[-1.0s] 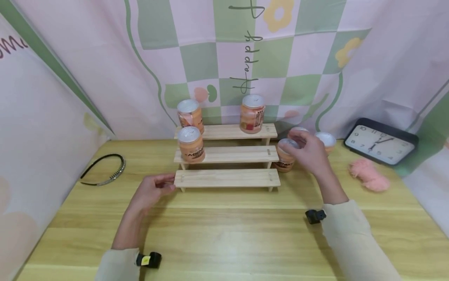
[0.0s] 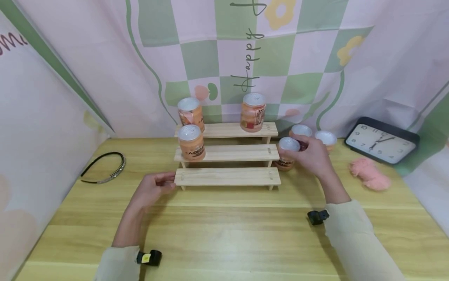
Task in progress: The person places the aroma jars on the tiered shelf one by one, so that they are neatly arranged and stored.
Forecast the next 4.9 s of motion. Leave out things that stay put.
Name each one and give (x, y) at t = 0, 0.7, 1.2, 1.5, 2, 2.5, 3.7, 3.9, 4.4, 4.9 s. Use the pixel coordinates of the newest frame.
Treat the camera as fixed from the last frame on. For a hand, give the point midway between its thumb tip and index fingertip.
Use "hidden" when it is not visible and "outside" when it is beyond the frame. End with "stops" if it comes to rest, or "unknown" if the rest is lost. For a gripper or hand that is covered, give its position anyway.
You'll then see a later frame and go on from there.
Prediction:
orange aroma jar with silver lid: (286, 154) (289, 149) (292, 142) (289, 138) (278, 139) (268, 139) (253, 141) stops
right hand: (294, 143) (300, 137) (302, 130) (301, 124) (289, 125) (278, 126) (262, 128) stops

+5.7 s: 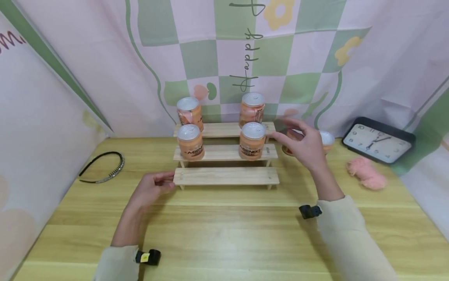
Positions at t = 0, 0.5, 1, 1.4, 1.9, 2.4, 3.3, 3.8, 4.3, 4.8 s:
orange aroma jar with silver lid: (325, 143) (325, 143) (325, 143) (325, 143) (316, 146) (316, 146) (315, 144) (303, 151) (285, 152) (282, 155)
right hand: (288, 126) (308, 125) (324, 126) (332, 127) (328, 133) (330, 134) (330, 131) (321, 137) (310, 139) (301, 143)

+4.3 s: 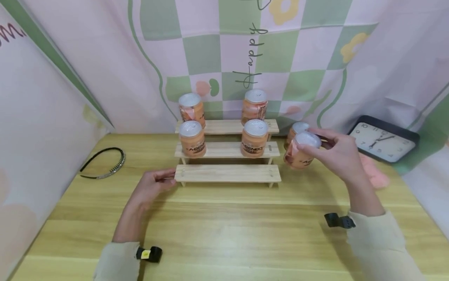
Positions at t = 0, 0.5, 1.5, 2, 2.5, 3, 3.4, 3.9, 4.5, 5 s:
orange aroma jar with silver lid: (302, 151) (295, 154) (270, 163) (256, 167) (242, 168) (224, 167) (215, 168) (206, 169) (199, 168) (194, 168)
right hand: (313, 138) (304, 141) (278, 154) (262, 158) (247, 160) (228, 160) (219, 161) (208, 161) (200, 161) (196, 161)

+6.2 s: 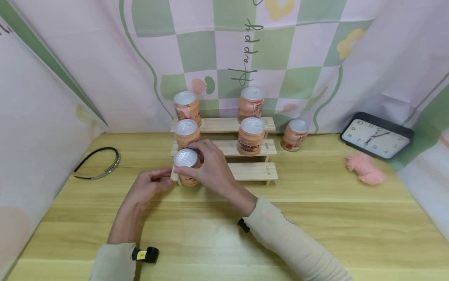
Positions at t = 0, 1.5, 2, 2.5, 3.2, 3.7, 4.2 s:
right hand: (191, 160) (255, 124) (276, 117) (290, 118) (305, 118) (304, 122) (304, 123)

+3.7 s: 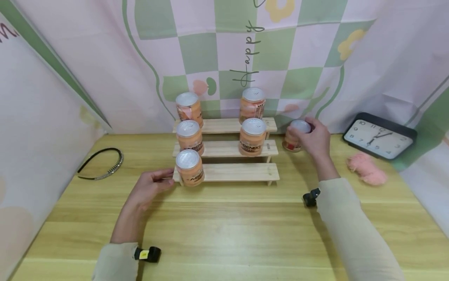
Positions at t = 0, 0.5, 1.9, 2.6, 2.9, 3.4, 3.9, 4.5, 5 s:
orange aroma jar with silver lid: (296, 136) (296, 136) (302, 133) (296, 138) (290, 142) (279, 147) (270, 152) (258, 159) (251, 164)
right hand: (306, 123) (306, 124) (313, 122) (309, 127) (305, 129) (294, 135) (284, 140) (269, 150) (262, 157)

